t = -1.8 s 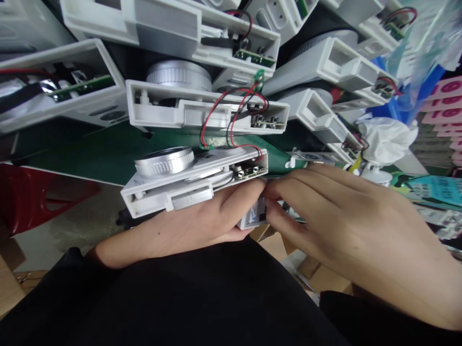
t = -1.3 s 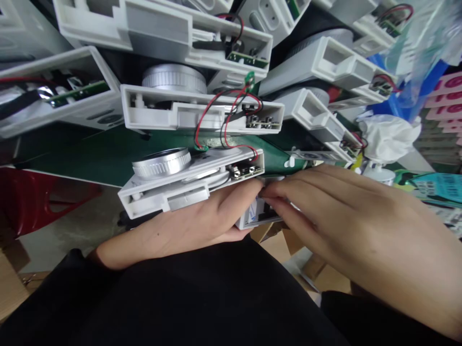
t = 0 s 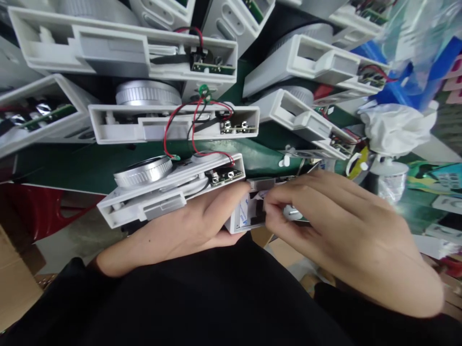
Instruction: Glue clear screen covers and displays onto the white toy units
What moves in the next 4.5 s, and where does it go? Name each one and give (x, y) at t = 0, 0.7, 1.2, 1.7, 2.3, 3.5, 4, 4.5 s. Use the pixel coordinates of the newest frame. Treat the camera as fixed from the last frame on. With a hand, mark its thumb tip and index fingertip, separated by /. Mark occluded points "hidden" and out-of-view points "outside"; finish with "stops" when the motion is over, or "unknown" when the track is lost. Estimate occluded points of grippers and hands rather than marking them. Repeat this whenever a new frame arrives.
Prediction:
white toy camera unit: hidden (270, 203) (270, 198) (266, 193) stops
black display with ribbon cable: hidden (319, 178) (315, 174) (311, 169) (311, 167) (309, 168) stops

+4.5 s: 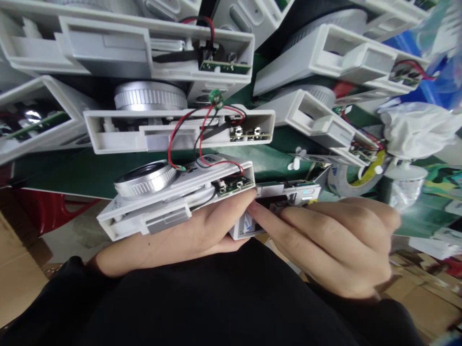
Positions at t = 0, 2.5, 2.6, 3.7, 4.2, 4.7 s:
white toy camera unit: (274, 202) (278, 212) (275, 211) (259, 202) (429, 246) (446, 251)
black display with ribbon cable: (323, 176) (347, 195) (348, 194) (350, 204) outside (440, 273)
left hand: (242, 224)/(256, 184) (238, 219)/(253, 190) (236, 220)/(252, 189) (234, 229)/(238, 200) (428, 260)/(422, 275) (379, 260)/(378, 284)

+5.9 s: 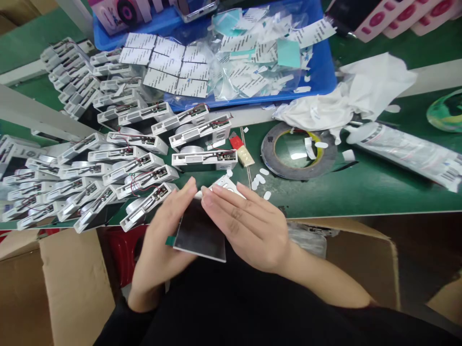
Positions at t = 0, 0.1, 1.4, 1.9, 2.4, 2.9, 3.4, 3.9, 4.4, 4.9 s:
white toy camera unit: (224, 187) (223, 190) (218, 210) (216, 207) (219, 209) (219, 209) (219, 210) (210, 205) (209, 210) (221, 212)
black display with ribbon cable: (200, 233) (187, 237) (188, 226) (187, 224) (189, 221) (188, 220) (186, 221) (211, 209) (244, 182) (241, 171)
left hand: (214, 236)/(196, 187) (222, 256)/(179, 185) (204, 248)/(187, 213) (206, 242)/(189, 210) (206, 237)/(189, 207) (205, 238)/(189, 209) (203, 244)/(185, 205) (230, 222)/(200, 171) (210, 249)/(201, 203) (227, 257)/(208, 197)
right hand: (221, 221)/(197, 206) (209, 234)/(186, 211) (220, 215)/(218, 190) (221, 216)/(217, 181) (233, 200)/(224, 186) (235, 204)/(223, 187) (224, 221)/(219, 191) (219, 220)/(212, 209) (260, 168)/(261, 187) unknown

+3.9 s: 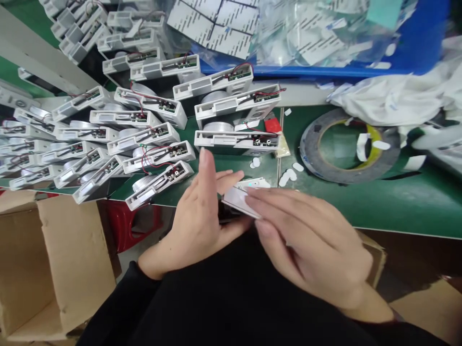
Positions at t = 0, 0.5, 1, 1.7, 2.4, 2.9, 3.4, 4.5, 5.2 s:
white toy camera unit: (242, 197) (230, 200) (243, 204) (247, 203) (247, 207) (247, 205) (242, 203) stops
black display with ribbon cable: (242, 202) (278, 173) (279, 160) (285, 164) (285, 172) (286, 167) (288, 162) (285, 164) (284, 165)
left hand: (258, 220)/(246, 152) (224, 241)/(223, 192) (242, 253)/(232, 186) (251, 247)/(239, 206) (250, 252)/(235, 220) (249, 234)/(240, 210) (253, 231)/(236, 212) (252, 227)/(239, 207) (250, 228)/(238, 209)
right hand: (251, 217)/(244, 202) (309, 159)/(298, 183) unknown

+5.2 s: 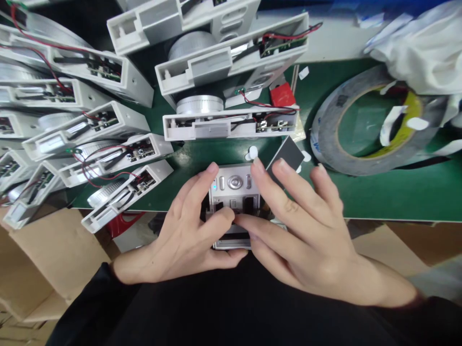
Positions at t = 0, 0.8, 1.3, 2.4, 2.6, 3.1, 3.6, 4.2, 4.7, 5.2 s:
white toy camera unit: (234, 205) (229, 206) (236, 205) (234, 207) (232, 207) (232, 215) (238, 209) stops
black display with ribbon cable: (287, 158) (287, 157) (283, 165) (279, 167) (281, 168) (247, 157) (293, 289) (319, 260) (242, 151) (252, 178)
left hand: (242, 236)/(228, 216) (238, 237)/(223, 220) (238, 238)/(222, 218) (238, 243)/(224, 217) (234, 239)/(220, 220) (236, 243)/(222, 219) (241, 252)/(218, 222) (240, 255)/(219, 217) (238, 240)/(218, 215) (238, 243)/(219, 216)
right hand: (250, 223)/(238, 218) (241, 217)/(231, 213) (276, 234)/(269, 218) (297, 201)/(278, 204) (280, 192)/(276, 199) (242, 186)/(254, 200) (266, 231)/(259, 235) (269, 223)/(263, 230) (259, 190)/(244, 164) (252, 230)/(251, 228)

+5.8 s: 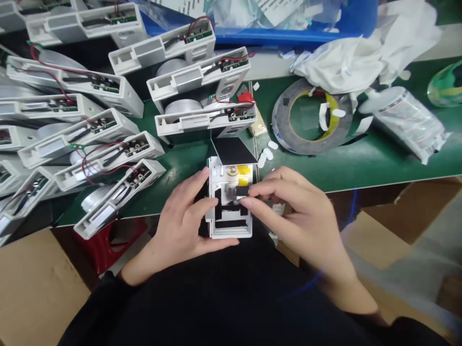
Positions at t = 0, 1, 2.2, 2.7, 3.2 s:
left hand: (240, 241)/(219, 204) (240, 235)/(230, 202) (243, 235)/(224, 196) (244, 242)/(222, 202) (244, 246)/(235, 203)
right hand: (239, 194)/(242, 200) (249, 198)/(244, 197) (249, 203)/(241, 212) (235, 191)/(239, 196) (231, 189)/(236, 196)

